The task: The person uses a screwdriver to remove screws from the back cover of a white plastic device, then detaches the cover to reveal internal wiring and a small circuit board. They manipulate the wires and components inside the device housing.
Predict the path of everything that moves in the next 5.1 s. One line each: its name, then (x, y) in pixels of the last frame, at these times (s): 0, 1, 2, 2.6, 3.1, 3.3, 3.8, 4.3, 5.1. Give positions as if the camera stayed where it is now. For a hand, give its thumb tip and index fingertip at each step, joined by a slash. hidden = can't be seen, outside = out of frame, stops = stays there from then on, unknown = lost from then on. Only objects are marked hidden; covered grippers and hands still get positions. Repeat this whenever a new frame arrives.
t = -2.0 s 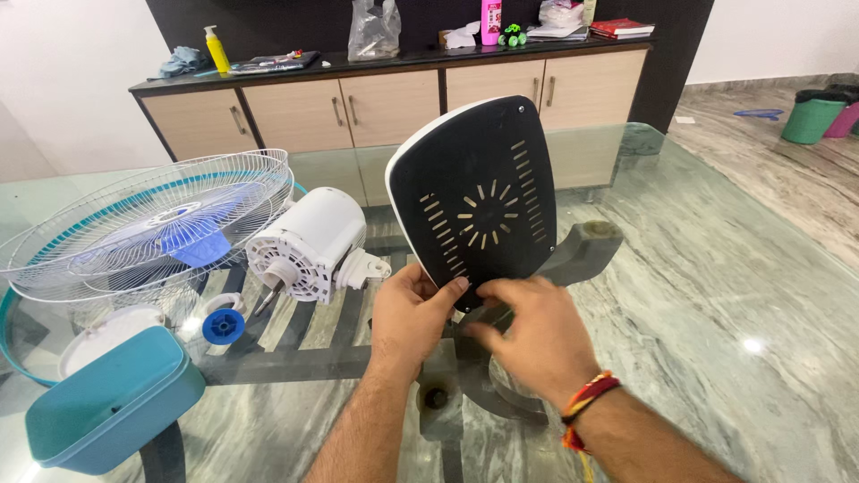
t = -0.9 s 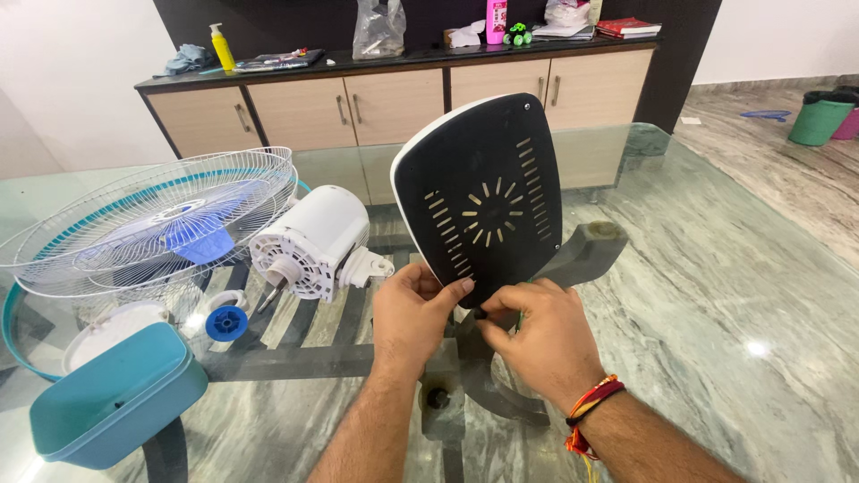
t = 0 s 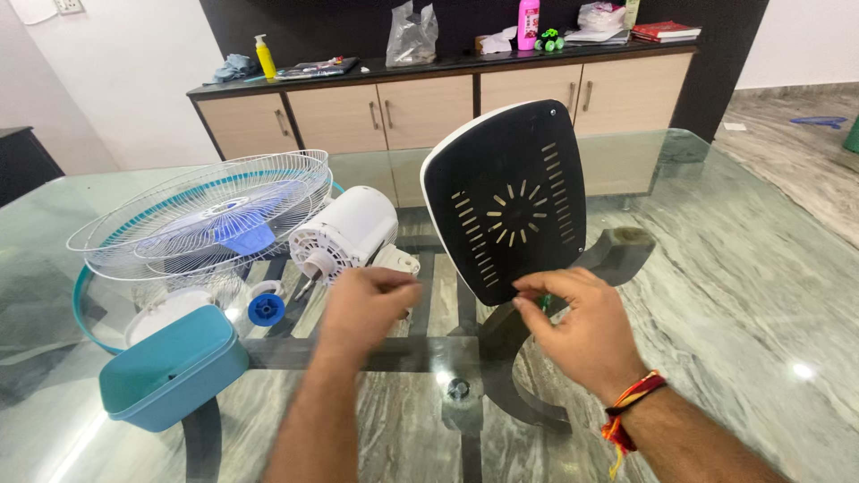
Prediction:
white fan base with black vented cover: (507, 201) (500, 198) (521, 215) (531, 209) stops
green screwdriver: (545, 302) (545, 302) (546, 304) (538, 311) (524, 307) (523, 308) (524, 307) (524, 308) (503, 299)
left hand: (415, 292)/(413, 284) (486, 289)/(443, 245) (453, 250)/(440, 237) (472, 267)/(461, 252) (470, 268)/(460, 254) (470, 267)/(460, 252) (472, 268)/(460, 254) (474, 268)/(465, 256) (475, 270)/(470, 260)
right hand: (520, 305)/(518, 289) (552, 286)/(588, 224) (555, 306)/(543, 297) (532, 308)/(533, 316) (514, 311)/(525, 312) (511, 312)/(524, 319) (514, 310)/(523, 319) (511, 307)/(523, 318) (499, 300)/(500, 309)

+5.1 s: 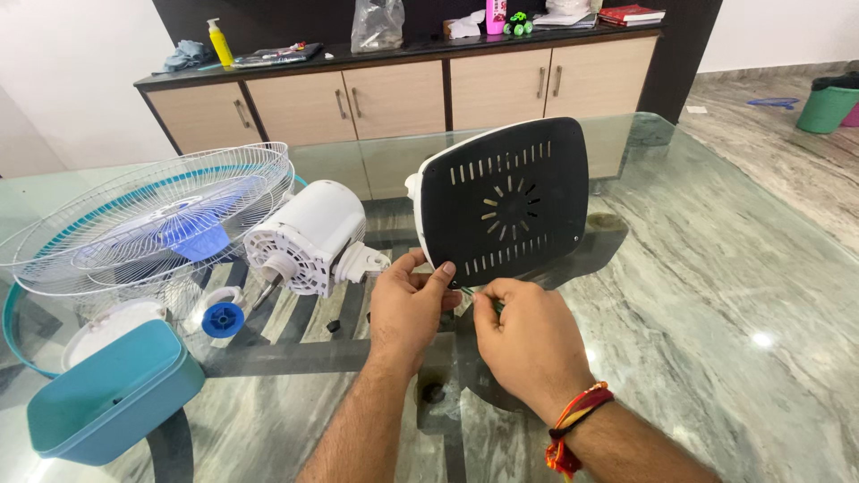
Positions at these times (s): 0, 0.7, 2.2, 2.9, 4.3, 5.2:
left hand: (452, 265)/(447, 255) (452, 265)/(447, 256) (436, 261)/(430, 259) (463, 300)/(478, 287) (440, 260)/(435, 253) (448, 257)/(447, 254)
right hand: (477, 296)/(479, 305) (487, 291)/(486, 322) (479, 294)/(495, 258) (465, 306)/(487, 274) (488, 308)/(506, 342) (477, 301)/(496, 336)

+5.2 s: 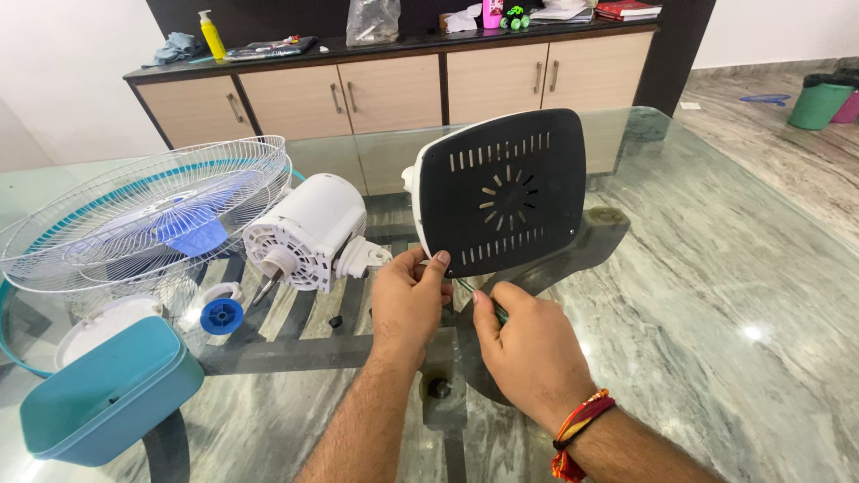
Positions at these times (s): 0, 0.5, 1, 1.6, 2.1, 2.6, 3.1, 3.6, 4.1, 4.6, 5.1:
green screwdriver: (491, 305) (489, 299) (498, 301) (482, 285) (494, 295) (501, 295) (507, 299) (503, 297) (498, 294) (512, 301) (515, 301)
left hand: (446, 255)/(444, 252) (446, 257)/(443, 254) (448, 257)/(444, 254) (450, 257)/(445, 255) (450, 257)/(443, 255) (451, 258)/(444, 255) (453, 259)/(446, 258) (451, 258)/(444, 257) (451, 259)/(443, 259) (466, 262)/(455, 265) (477, 270)/(468, 274)
right hand: (476, 298)/(495, 333) (473, 299)/(495, 311) (477, 286)/(491, 311) (485, 276)/(499, 298) (481, 302)/(490, 270) (484, 288)/(496, 269) (488, 290)/(499, 278) (484, 295)/(500, 283) (490, 302)/(490, 281) (505, 309)/(503, 299) (482, 293)/(489, 288)

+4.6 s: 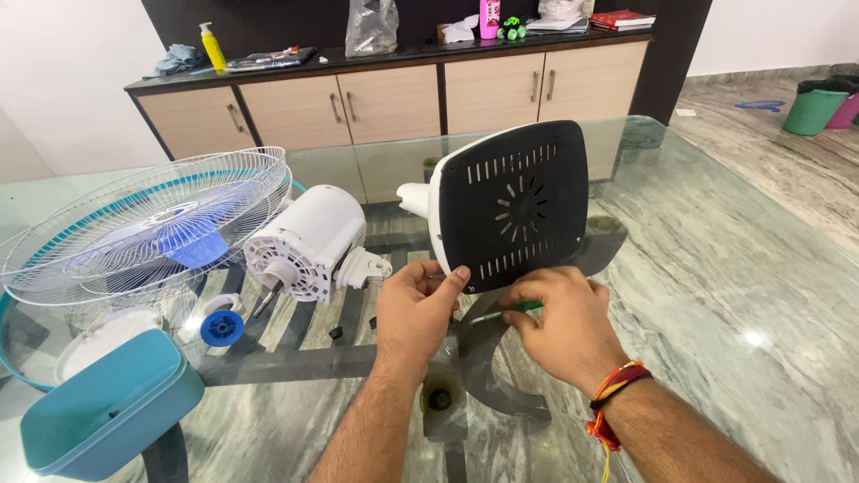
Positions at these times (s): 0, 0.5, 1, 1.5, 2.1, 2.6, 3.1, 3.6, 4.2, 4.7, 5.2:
tiny silver screw: (471, 288) (474, 293) (478, 297) (485, 292) (493, 281) hidden hidden hidden hidden hidden hidden
left hand: (466, 271)/(455, 273) (477, 279)/(468, 282) (478, 278)/(468, 282) (465, 278)/(452, 276) (494, 284)/(484, 278) (409, 275)/(398, 285) (370, 316)/(345, 321) (359, 287)/(342, 306) (378, 335)/(361, 309) (359, 333)/(355, 313) (360, 326)/(351, 315)
right hand: (506, 317)/(504, 307) (483, 301)/(490, 296) (483, 302)/(480, 293) (488, 301)/(488, 293) (496, 291)/(496, 286) (508, 291)/(515, 256) (499, 294)/(504, 264) (539, 290)/(537, 270) (534, 290)/(532, 282) (500, 314)/(502, 307) (495, 318)/(502, 315)

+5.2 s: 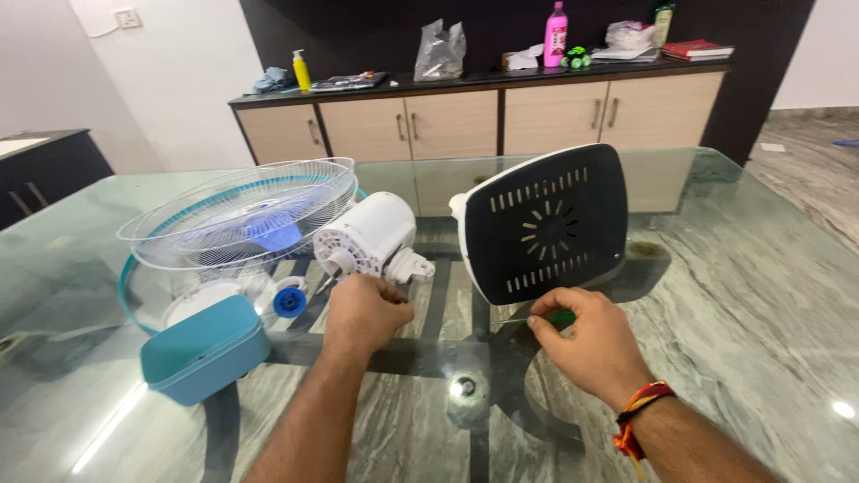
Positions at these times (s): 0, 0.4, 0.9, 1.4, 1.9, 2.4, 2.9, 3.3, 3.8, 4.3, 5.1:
white fan base with black vented cover: (545, 223) (545, 223) (545, 223) (548, 218) (517, 210) (523, 204) (521, 201) (522, 194) (521, 196) (523, 196) (517, 190)
green screwdriver: (550, 318) (550, 318) (550, 318) (565, 319) (575, 280) (567, 287) (568, 291) (551, 315) (544, 308) (541, 306) (536, 296)
left hand: (406, 314)/(399, 303) (229, 312)/(229, 301) (312, 262)/(303, 257) (496, 277)/(475, 266) (473, 243)/(455, 228) (502, 264)/(486, 253) (491, 258)/(481, 251) (489, 264)/(484, 262) stops
right hand: (530, 321)/(538, 320) (537, 324)/(546, 317) (561, 312)/(567, 301) (565, 331)/(568, 325) (585, 295)/(580, 293) (559, 300)/(565, 291) (560, 302)/(560, 291) (537, 319)/(542, 320) (532, 313)/(537, 311) (525, 316)/(532, 312) (518, 300)/(528, 297)

